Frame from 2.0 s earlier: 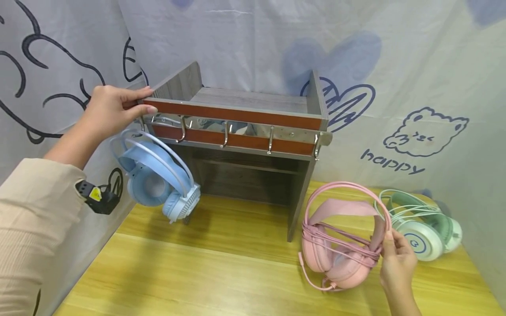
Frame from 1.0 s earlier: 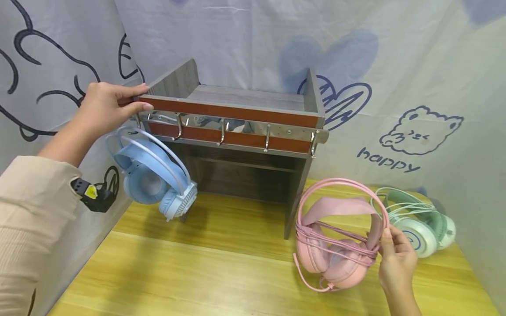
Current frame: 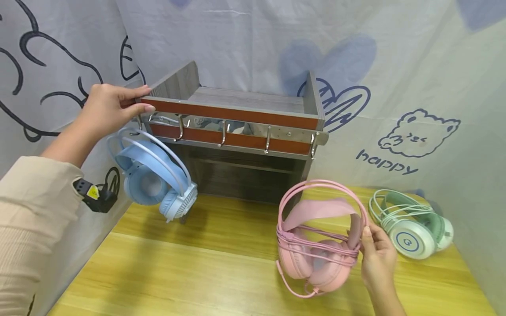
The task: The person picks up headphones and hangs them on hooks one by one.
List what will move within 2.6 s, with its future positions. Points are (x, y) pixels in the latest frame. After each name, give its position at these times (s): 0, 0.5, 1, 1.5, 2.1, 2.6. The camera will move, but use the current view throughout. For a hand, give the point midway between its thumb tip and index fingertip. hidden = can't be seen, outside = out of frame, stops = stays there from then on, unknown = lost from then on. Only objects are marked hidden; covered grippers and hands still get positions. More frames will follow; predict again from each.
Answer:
pink headphones: (320, 241) (307, 235) (295, 228) (280, 224) (270, 222) (252, 218)
right hand: (355, 220) (343, 215) (330, 208) (318, 203) (307, 200) (293, 194)

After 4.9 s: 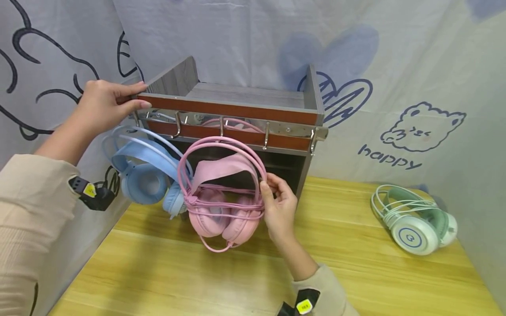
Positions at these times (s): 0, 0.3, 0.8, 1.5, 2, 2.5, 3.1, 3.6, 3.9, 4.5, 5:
right hand: (260, 177) (261, 177) (263, 178) (264, 179) (267, 184) (276, 202) (299, 214) (313, 218) (321, 220) (344, 218) (365, 216)

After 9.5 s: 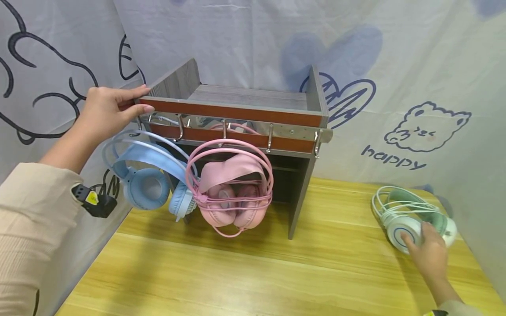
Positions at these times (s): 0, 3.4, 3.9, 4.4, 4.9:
mint green headphones: (414, 221) hidden hidden (400, 221) (396, 222)

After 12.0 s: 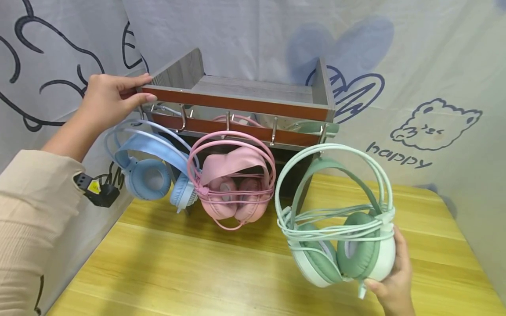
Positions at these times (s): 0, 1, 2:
mint green headphones: (336, 219) (325, 202) (314, 196)
right hand: (365, 241) (345, 226) (336, 218)

